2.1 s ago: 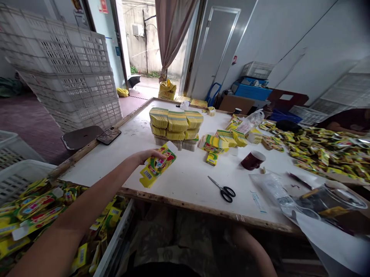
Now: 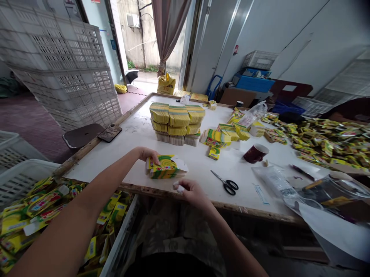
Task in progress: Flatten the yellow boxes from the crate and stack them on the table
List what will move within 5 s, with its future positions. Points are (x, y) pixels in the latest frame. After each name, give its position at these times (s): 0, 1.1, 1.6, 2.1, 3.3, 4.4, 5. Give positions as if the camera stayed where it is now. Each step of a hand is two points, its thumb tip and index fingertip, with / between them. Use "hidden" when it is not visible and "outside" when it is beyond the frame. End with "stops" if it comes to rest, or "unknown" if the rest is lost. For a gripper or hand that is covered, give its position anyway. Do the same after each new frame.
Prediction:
yellow and green carton: hidden (135, 197) (136, 202) (145, 198) (150, 222) (154, 211) (155, 209)
left hand: (158, 166)/(168, 162) (134, 194)/(145, 182) (126, 200)/(141, 185) (133, 197)/(146, 188) (111, 229)/(145, 191) (152, 222)/(151, 199) (155, 221)/(154, 198)
right hand: (176, 188)/(175, 188) (156, 201)/(158, 183) (147, 218)/(155, 194) (150, 210)/(153, 197) (171, 212)/(160, 217) (166, 214)/(158, 198) (157, 220)/(158, 195)

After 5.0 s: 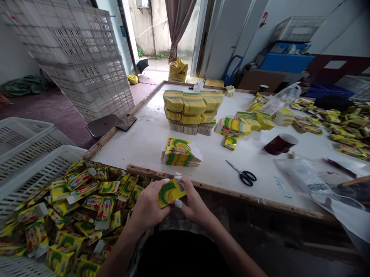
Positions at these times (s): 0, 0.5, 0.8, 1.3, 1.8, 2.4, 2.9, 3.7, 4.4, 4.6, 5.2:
yellow and green carton: (172, 192) (101, 186) (101, 186) (101, 186) (101, 186) (101, 186) (101, 186) (101, 186) (101, 186) hidden hidden
yellow and green carton: hidden (180, 146) (172, 151) (153, 190) (164, 183) (167, 182) (166, 201) (174, 194) (170, 191) (126, 180) hidden
yellow and green carton: hidden hidden hidden hidden hidden hidden hidden hidden hidden (180, 147) (165, 160)
left hand: (172, 202)/(170, 182) (149, 189)/(143, 179) (163, 193)/(159, 175) (151, 187)/(166, 180) (152, 185)/(162, 176) (163, 185)/(162, 181) (168, 218)/(165, 179) (175, 205)/(171, 182) (168, 202)/(166, 182) (136, 188)/(119, 173) (161, 191)/(159, 172)
right hand: (174, 201)/(174, 180) (190, 152)/(189, 144) (183, 163)/(184, 147) (166, 199)/(171, 178) (164, 199)/(166, 182) (172, 189)/(171, 189) (174, 203)/(167, 204) (177, 199)/(173, 180) (172, 203)/(176, 174) (187, 164)/(191, 152) (178, 171)/(178, 153)

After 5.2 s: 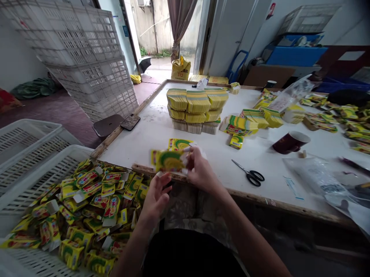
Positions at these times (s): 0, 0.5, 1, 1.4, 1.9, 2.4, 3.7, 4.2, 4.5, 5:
yellow and green carton: (169, 160) (159, 191) (163, 183) (170, 182) (166, 193) (179, 196) (144, 184) (127, 195) stops
yellow and green carton: hidden hidden hidden hidden hidden hidden (184, 146) (180, 143) (159, 181) (155, 186)
left hand: (166, 191)/(164, 172) (158, 190)/(167, 181) (149, 183)/(162, 176) (164, 184)/(165, 180) (146, 189)/(156, 171) (182, 207)/(175, 179) (147, 194)/(138, 177) (166, 197)/(163, 184) (160, 181)/(170, 172) (150, 180)/(159, 174)
right hand: (183, 170)/(182, 153) (173, 198)/(176, 175) (167, 201)/(169, 183) (175, 192)/(173, 184) (187, 192)/(176, 191) (185, 188)/(176, 178) (184, 175)/(188, 156) (192, 152)/(192, 139) (175, 187)/(177, 169) (169, 203)/(173, 175)

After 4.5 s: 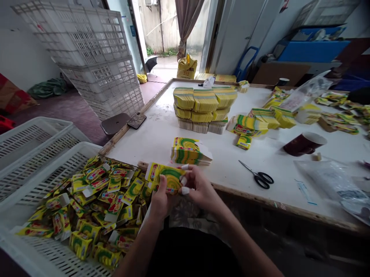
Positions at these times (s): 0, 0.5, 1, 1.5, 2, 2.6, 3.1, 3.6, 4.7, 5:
yellow and green carton: (166, 178) (162, 183) (173, 183) (178, 190) (188, 196) (181, 191) (180, 191) hidden (132, 189) (132, 189)
yellow and green carton: hidden hidden hidden hidden hidden hidden (191, 144) (187, 143) (161, 184) (159, 182)
left hand: (167, 178)/(176, 170) (157, 178)/(165, 172) unknown
right hand: (182, 185)/(183, 167) (175, 200)/(179, 173) (177, 196)/(176, 184) (189, 197)/(178, 198) (188, 190)/(179, 178) (189, 196)/(180, 183) (183, 200)/(184, 175) (197, 151)/(197, 139) (176, 190)/(179, 170) (165, 210)/(169, 178)

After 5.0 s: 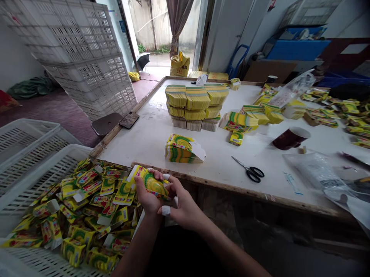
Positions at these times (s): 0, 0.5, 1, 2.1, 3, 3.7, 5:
yellow and green carton: (151, 183) (170, 183) (178, 193) (175, 190) (141, 185) (128, 191) (128, 191)
yellow and green carton: hidden hidden hidden hidden (183, 142) (182, 139) (165, 175)
left hand: (135, 177)/(153, 174) (142, 177)/(157, 171) (182, 202)/(172, 176) (174, 200)/(172, 181) (148, 194)/(134, 176) (175, 188)/(172, 175) (164, 176)/(165, 169)
right hand: (158, 211)/(162, 177) (183, 184)/(175, 183) (184, 183)/(178, 170) (180, 199)/(174, 191) (180, 171)/(182, 153) (193, 152)/(190, 137) (169, 188)/(170, 178)

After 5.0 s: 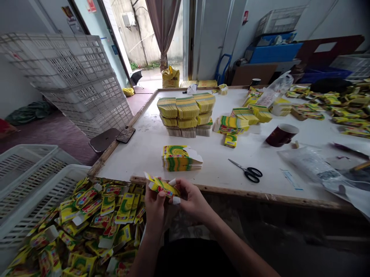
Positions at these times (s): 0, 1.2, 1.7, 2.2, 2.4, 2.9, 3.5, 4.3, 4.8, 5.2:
yellow and green carton: (162, 187) (178, 199) (172, 198) (134, 193) (117, 205) (114, 217) stops
yellow and green carton: hidden hidden hidden (179, 151) (177, 150) (169, 158) (152, 192) (167, 197) (183, 202) (175, 197)
left hand: (161, 188)/(163, 180) (182, 211)/(176, 186) (175, 206)/(166, 185) (142, 197)/(126, 187) (133, 199)/(115, 191) (163, 191)/(166, 181) (147, 185)/(157, 177) (128, 191)/(151, 174) (185, 213)/(180, 186) (180, 208)/(172, 181)
right hand: (168, 200)/(168, 188) (176, 200)/(169, 183) (181, 201)/(173, 197) (181, 174)/(183, 160) (186, 156)/(185, 146) (183, 165)/(181, 152) (167, 213)/(167, 182) (184, 190)/(174, 192) (178, 193)/(171, 187) (178, 203)/(169, 183)

